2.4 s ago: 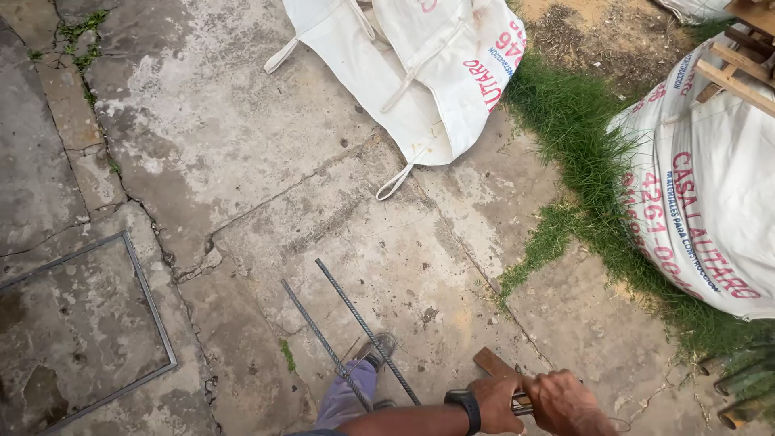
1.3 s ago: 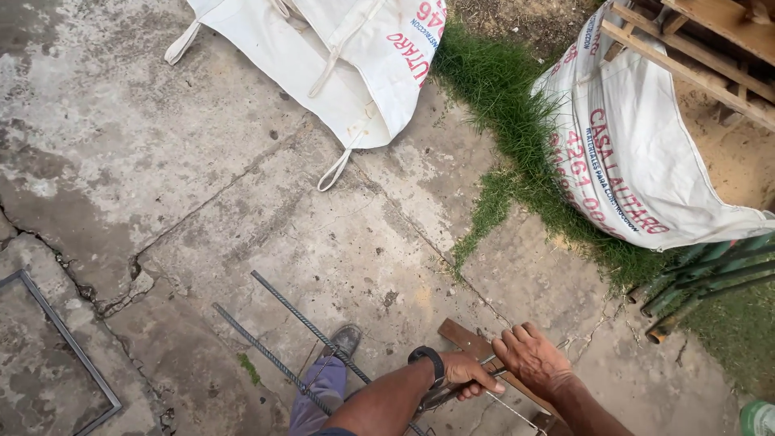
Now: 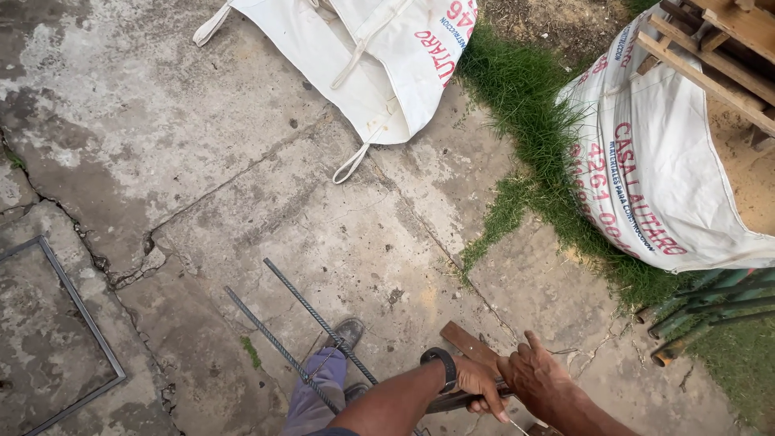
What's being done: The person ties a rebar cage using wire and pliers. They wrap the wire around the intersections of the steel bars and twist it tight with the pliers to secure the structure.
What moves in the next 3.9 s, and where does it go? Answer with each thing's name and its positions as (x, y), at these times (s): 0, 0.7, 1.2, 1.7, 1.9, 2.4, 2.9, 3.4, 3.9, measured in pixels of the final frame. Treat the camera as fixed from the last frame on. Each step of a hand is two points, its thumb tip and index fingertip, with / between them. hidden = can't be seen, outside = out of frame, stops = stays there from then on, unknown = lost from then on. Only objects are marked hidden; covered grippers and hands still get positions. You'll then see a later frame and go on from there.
long steel end-cutting pliers: (470, 395) (485, 409) outside outside outside outside outside stops
left hand: (506, 416)/(490, 402) outside outside outside outside outside outside outside outside

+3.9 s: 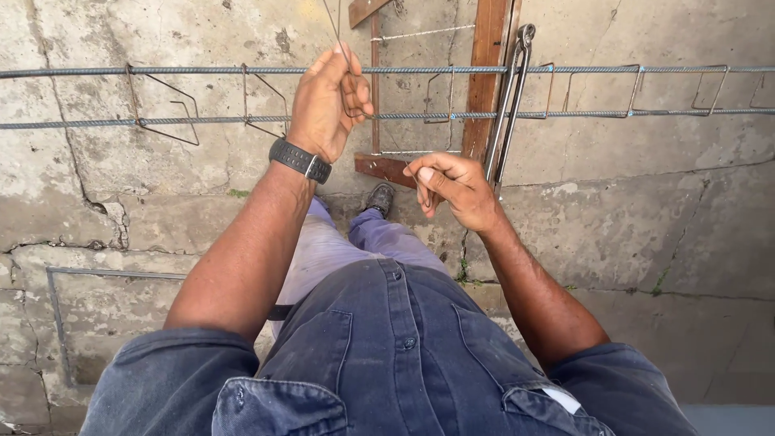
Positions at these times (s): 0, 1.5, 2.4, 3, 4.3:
thin tie wire: (344, 58) (374, 228) (381, 255) (343, 218) (338, 131)
left hand: (341, 44)/(356, 68) (335, 228)/(324, 232) (334, 269)/(330, 266) (301, 241)/(311, 228) (330, 143)/(337, 130)
right hand: (421, 173)/(408, 174) (424, 216)/(424, 235) (440, 241)/(428, 251) (389, 204)/(405, 213) (349, 94)/(353, 100)

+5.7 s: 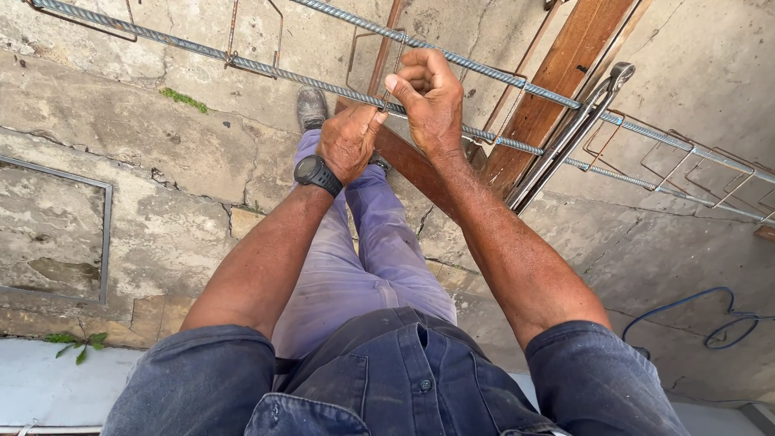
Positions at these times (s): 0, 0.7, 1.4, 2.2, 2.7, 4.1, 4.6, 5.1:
thin tie wire: (380, 109) (380, 117) (382, 112) (384, 114) (370, 123) (356, 179) (357, 193) (340, 174)
left hand: (380, 115)/(376, 123) (384, 111)/(368, 120) (384, 114)/(370, 121) (384, 116)/(368, 123) (383, 122)/(368, 101) (377, 123)/(379, 127) (376, 125)/(384, 123) (371, 121)/(381, 111)
right hand: (388, 80)/(400, 67) (388, 123)/(395, 102) (388, 121)/(387, 106) (399, 99)/(390, 105) (376, 112)/(388, 116) (390, 113)/(392, 115) (424, 123)/(431, 103) (546, 191)/(574, 173)

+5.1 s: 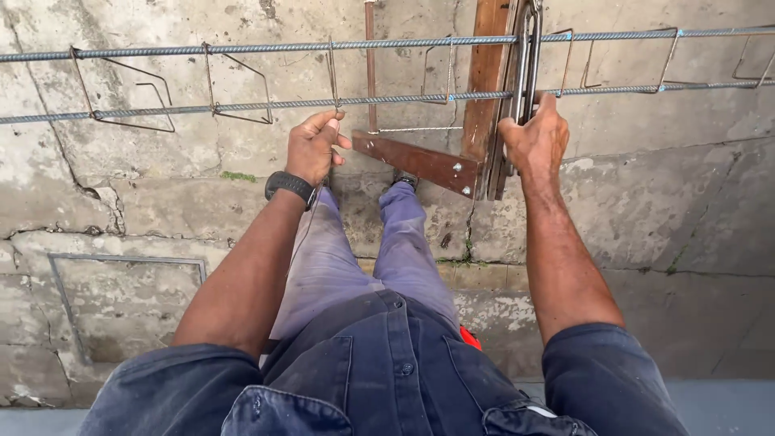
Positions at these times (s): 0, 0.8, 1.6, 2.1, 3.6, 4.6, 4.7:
long steel end-cutting pliers: (524, 75) (353, 190) (359, 183) (350, 186) (352, 178) (335, 166) (336, 169)
left hand: (334, 124)/(342, 114) (337, 128)/(348, 121) (348, 127)/(356, 125) (369, 152)/(338, 137) (339, 86)/(340, 102) (363, 167)/(345, 183) (358, 171)/(341, 184)
right hand: (512, 128)/(535, 102) (351, 233)/(360, 210) (355, 222)/(361, 202) (348, 218)/(347, 228) (335, 230)/(348, 234) (333, 231)/(338, 237) (336, 238)/(336, 236)

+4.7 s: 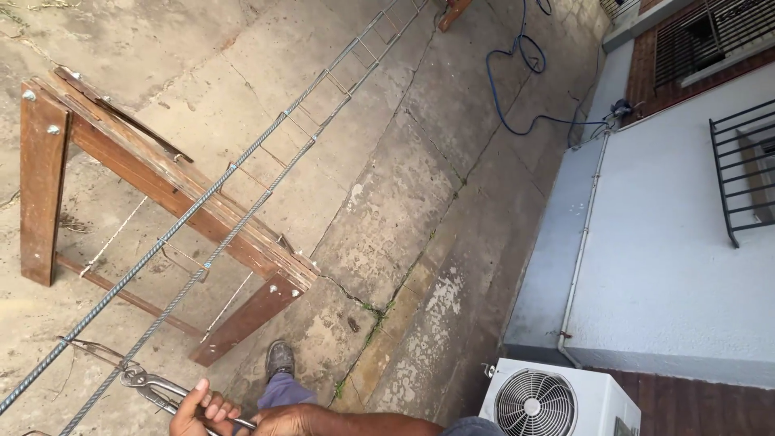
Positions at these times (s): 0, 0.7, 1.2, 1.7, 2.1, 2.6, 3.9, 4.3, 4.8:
long steel end-cutting pliers: (188, 401) (193, 408) (197, 410) (188, 407) (191, 398) (182, 412) (253, 217) (244, 218) (241, 214)
thin tie wire: hidden hidden hidden hidden hidden hidden (182, 362) (156, 345) (166, 313)
left hand: (205, 379)/(203, 405) (192, 391)/(198, 407) (204, 415)/(206, 393) (225, 408)/(219, 405) (217, 373)/(200, 406) (195, 395)/(202, 416) (167, 349)/(194, 347) (152, 328)/(164, 315) (152, 295)/(171, 276)

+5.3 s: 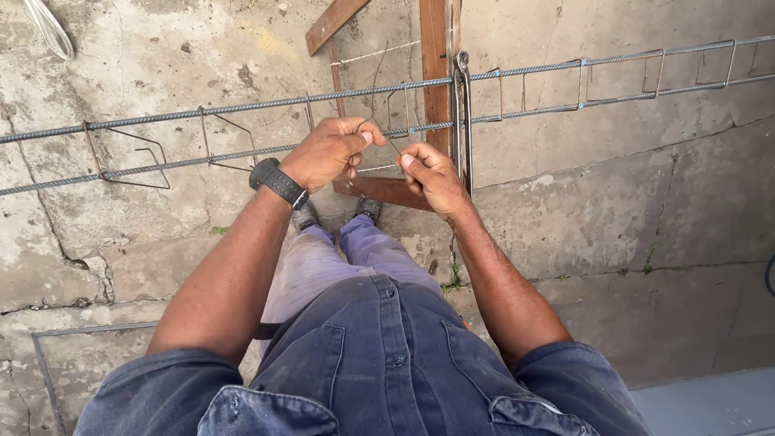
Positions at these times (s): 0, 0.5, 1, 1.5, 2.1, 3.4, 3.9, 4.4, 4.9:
thin tie wire: (378, 131) (362, 151) (347, 200) (315, 247) (282, 207) (308, 122) stops
left hand: (370, 136)/(381, 144) (366, 125)/(367, 165) (335, 212)/(335, 223) (291, 263)/(313, 255) (274, 220)/(290, 229) (307, 110)/(300, 127) (314, 117)/(309, 132) stops
right hand: (404, 157)/(400, 161) (420, 160)/(413, 166) (412, 193)/(407, 201) (400, 226)/(407, 232) (313, 183)/(318, 186) (305, 96)/(305, 96) (306, 99)/(305, 93) (299, 85)/(305, 93) (311, 110)/(316, 104)

